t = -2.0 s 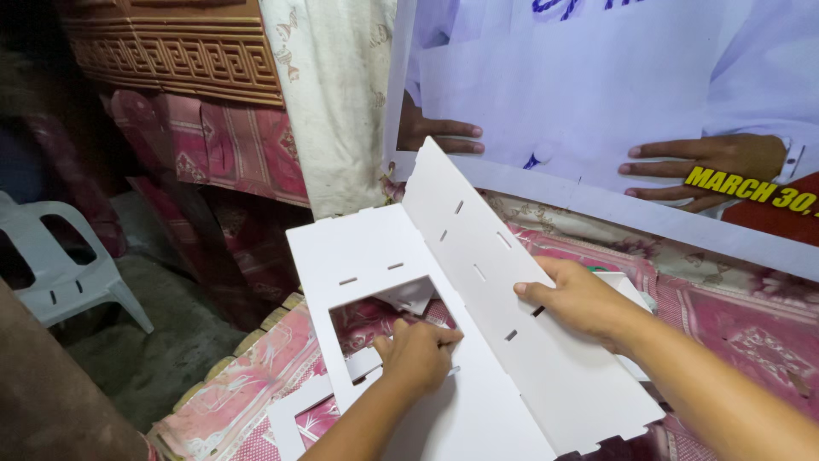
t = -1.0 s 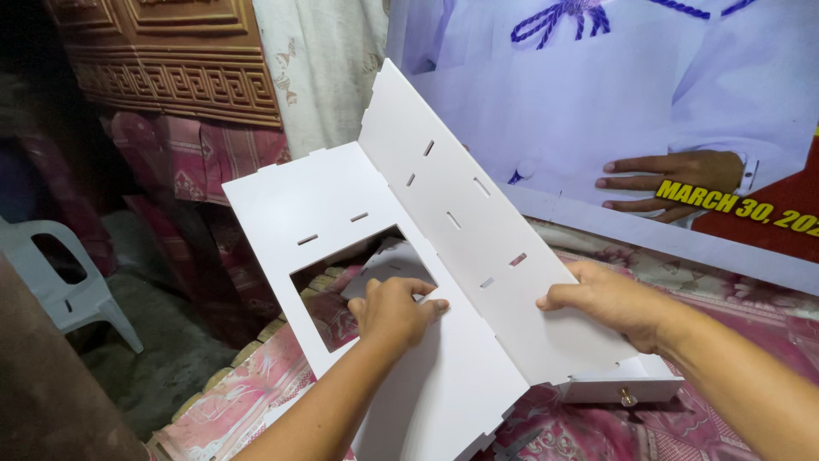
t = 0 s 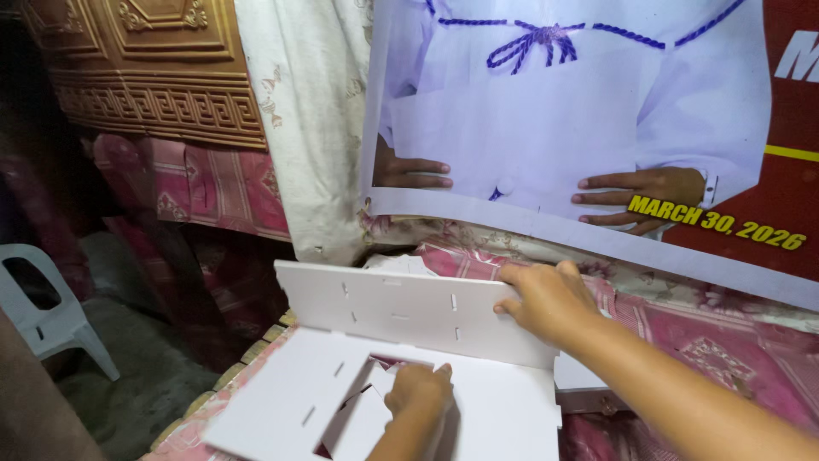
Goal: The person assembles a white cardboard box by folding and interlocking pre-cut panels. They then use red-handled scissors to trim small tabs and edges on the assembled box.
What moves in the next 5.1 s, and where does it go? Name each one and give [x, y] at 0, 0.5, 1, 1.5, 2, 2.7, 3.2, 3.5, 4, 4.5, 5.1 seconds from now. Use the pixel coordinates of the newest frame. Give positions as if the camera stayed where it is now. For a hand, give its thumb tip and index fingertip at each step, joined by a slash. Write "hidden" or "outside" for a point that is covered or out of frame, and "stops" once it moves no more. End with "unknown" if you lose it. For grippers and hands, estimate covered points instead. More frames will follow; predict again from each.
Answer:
white L-shaped panel assembly with rectangular cutout: [399, 348] [411, 357] [411, 354] [406, 351] [401, 356] [393, 361] [401, 371] [401, 371] [401, 371] [398, 365] [406, 398]
white slotted side panel with angled corner: [403, 264] [403, 264] [403, 264] [403, 264] [403, 264] [403, 264] [403, 264] [403, 264] [403, 264] [403, 264] [374, 290]
left hand: [448, 369]/[431, 379] [450, 393]/[440, 383] outside/[339, 384] outside/[354, 403] outside/[371, 414] [354, 419]/[348, 393] [388, 292]/[397, 263] [388, 310]/[388, 273] [373, 286]/[353, 272] [358, 266]/[349, 275] [347, 301]/[332, 308]
right hand: [501, 312]/[505, 289] [507, 309]/[512, 292] [402, 323]/[404, 292] [353, 293]/[385, 289] [348, 307]/[374, 302] [393, 303]/[399, 290] [419, 251]/[369, 268] [414, 250]/[359, 281] [407, 275]/[406, 278] [418, 336]/[411, 332] [400, 310]/[408, 331]

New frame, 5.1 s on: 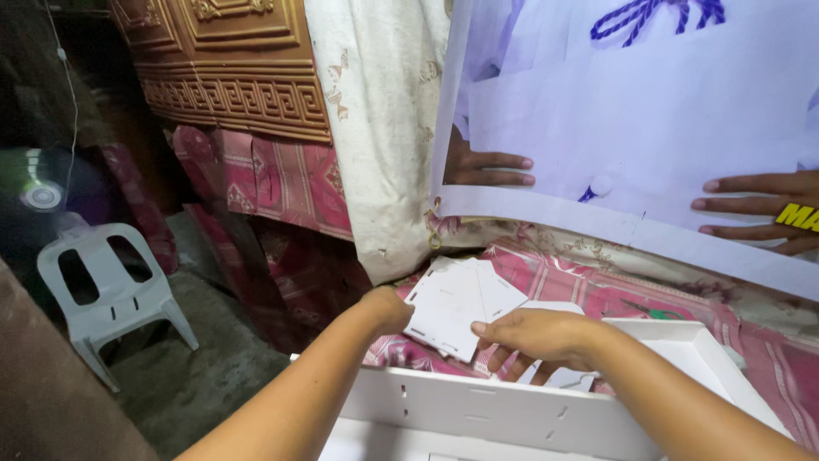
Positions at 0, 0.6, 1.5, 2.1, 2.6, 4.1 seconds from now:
white slotted side panel with angled corner: [448, 305] [451, 313] [458, 281] [389, 322] [296, 397] outside
left hand: [415, 310]/[398, 315] [411, 322]/[405, 328] [417, 306]/[414, 308] [398, 320]/[370, 327] [300, 380]/[322, 372] [343, 448]/[338, 432]
right hand: [479, 334]/[485, 355] [484, 335]/[504, 352] [506, 311]/[500, 306] [468, 347]/[474, 298] [461, 386]/[475, 337] [394, 446]/[391, 419]

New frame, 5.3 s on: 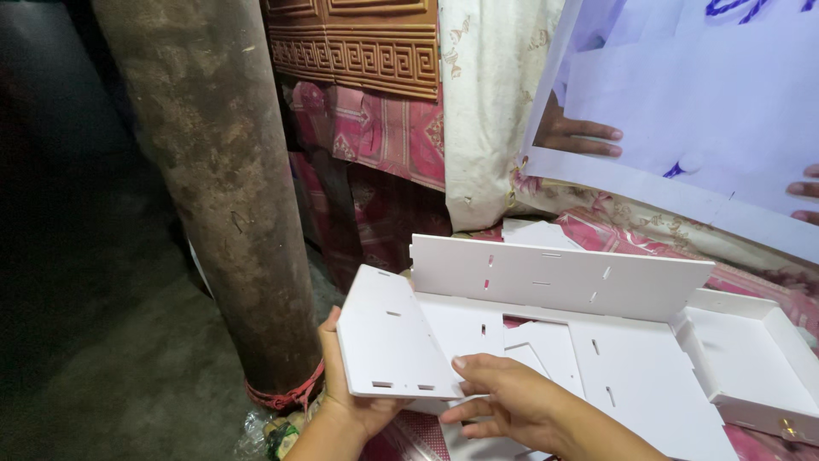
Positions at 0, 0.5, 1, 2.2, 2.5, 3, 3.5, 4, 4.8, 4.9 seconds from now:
white L-shaped panel assembly with rectangular cutout: [540, 307] [540, 307] [540, 307] [540, 307] [540, 298] [551, 300] [565, 308] stops
white slotted side panel with angled corner: [390, 333] [443, 325] [468, 322] [400, 298] [395, 297] [400, 294] [418, 299] [411, 291] [421, 287] [424, 287]
left hand: [331, 307]/[402, 312] [380, 311]/[403, 317] [421, 337]/[398, 294] [393, 308]/[390, 299] [393, 306]/[388, 307] [393, 290]/[391, 300] [413, 284]/[415, 301] [402, 286]/[401, 289] [415, 282]/[413, 296] [418, 285]/[415, 300]
right hand: [461, 365]/[455, 374] [516, 326]/[499, 325] [536, 317]/[514, 318] [516, 338]/[518, 329] [496, 446]/[490, 357] [498, 427]/[493, 369] [507, 426]/[509, 377] [501, 417]/[505, 373] stops

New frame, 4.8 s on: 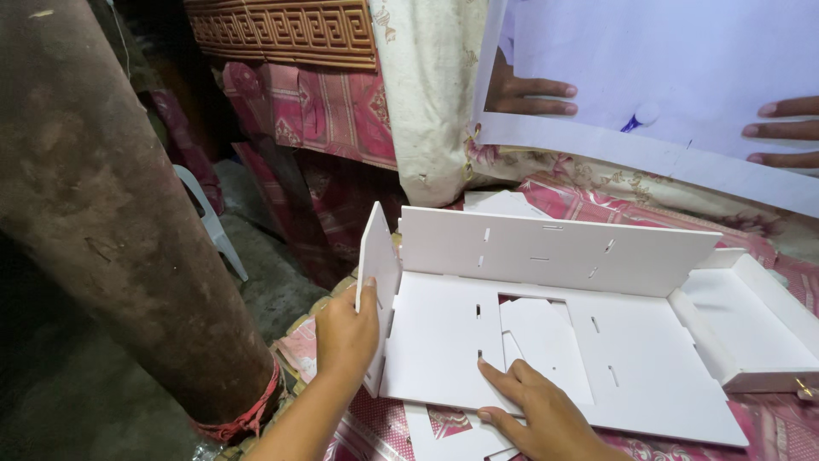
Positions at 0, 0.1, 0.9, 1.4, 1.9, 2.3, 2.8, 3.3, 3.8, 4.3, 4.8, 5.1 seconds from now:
white slotted side panel with angled corner: [377, 284] [381, 284] [387, 280] [388, 288] [388, 297] [389, 293] [390, 296] [395, 293] [397, 296] [387, 301] stops
left hand: [369, 280]/[372, 295] [372, 283]/[374, 299] [384, 287]/[385, 311] [390, 292]/[382, 290] [401, 243]/[392, 237] [401, 241]/[399, 239] [401, 247]/[401, 249] [403, 258]/[402, 244] [387, 239]/[409, 257] [387, 250]/[421, 275] [392, 251]/[426, 274] [395, 255]/[431, 277]
right hand: [480, 416]/[481, 364] [481, 418]/[481, 366] [482, 419]/[477, 369] [491, 374]/[485, 329] [468, 243]/[471, 200] [465, 226]/[467, 222] [468, 225]/[470, 221] [468, 226]/[470, 223] [477, 240]/[477, 208] [513, 323]/[512, 284] [486, 343]/[504, 326] [487, 342]/[501, 328]

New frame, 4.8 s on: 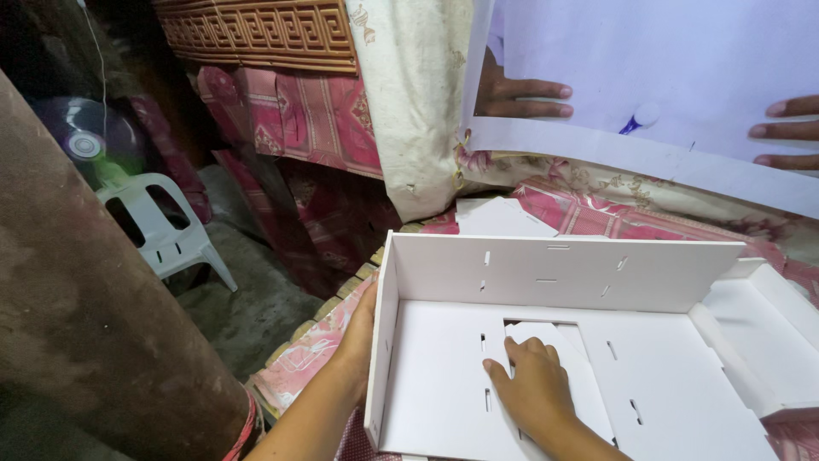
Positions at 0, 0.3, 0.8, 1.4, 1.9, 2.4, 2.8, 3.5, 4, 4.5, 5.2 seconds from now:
white L-shaped panel assembly with rectangular cutout: [544, 309] [543, 308] [548, 303] [487, 231] [509, 151] [530, 325] [562, 321] [577, 293] [573, 284] [550, 220] [538, 194]
white slotted side panel with angled corner: [383, 330] [384, 333] [387, 327] [378, 276] [398, 175] [459, 148] [519, 128] [737, 65] [727, 78] [701, 87] [675, 58]
left hand: [383, 274]/[422, 294] [387, 278]/[427, 297] [384, 298]/[412, 323] [317, 241]/[343, 269] [304, 144]/[307, 178] [369, 100]/[355, 144] [423, 70]/[394, 119] outside outside outside outside
right hand: [490, 365]/[508, 344] [491, 363]/[505, 346] [490, 342]/[501, 342] [450, 285]/[453, 267] [437, 209]/[419, 223] [672, 58]/[491, 133] [602, 116]/[524, 142] outside/[713, 77] outside/[700, 90] outside/[688, 109] [689, 278]/[658, 202]

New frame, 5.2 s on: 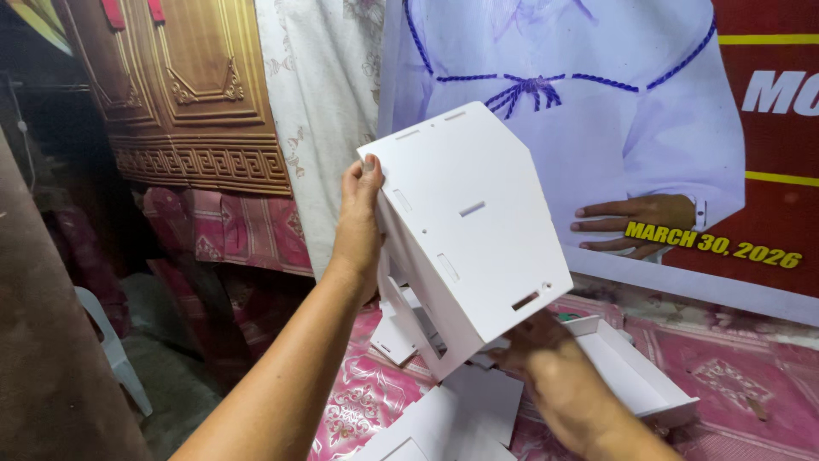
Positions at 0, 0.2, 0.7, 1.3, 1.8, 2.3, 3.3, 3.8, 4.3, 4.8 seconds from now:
white L-shaped panel assembly with rectangular cutout: [416, 288] [421, 288] [419, 287] [442, 312] [396, 320] [416, 313] [438, 319] [441, 315] [441, 309] [443, 309]
white slotted side panel with angled corner: [471, 215] [469, 208] [438, 189] [476, 208] [466, 206] [431, 190] [441, 200] [442, 197] [445, 189] [447, 191]
left hand: [369, 162]/[373, 161] [365, 163]/[364, 164] [306, 212]/[327, 204] [351, 256]/[365, 226] [398, 289]/[331, 209] [412, 291]/[361, 265] [366, 244]/[368, 230] [393, 250]/[388, 226] [413, 257]/[391, 216] [420, 263]/[394, 217]
right hand: [496, 334]/[487, 290] [459, 344]/[467, 300] [498, 286]/[496, 267] [560, 270]/[544, 230] [536, 232]/[532, 200] [532, 189]/[456, 200] [511, 209]/[471, 212] [503, 215]/[471, 211] [524, 199]/[485, 197] [513, 220]/[491, 210]

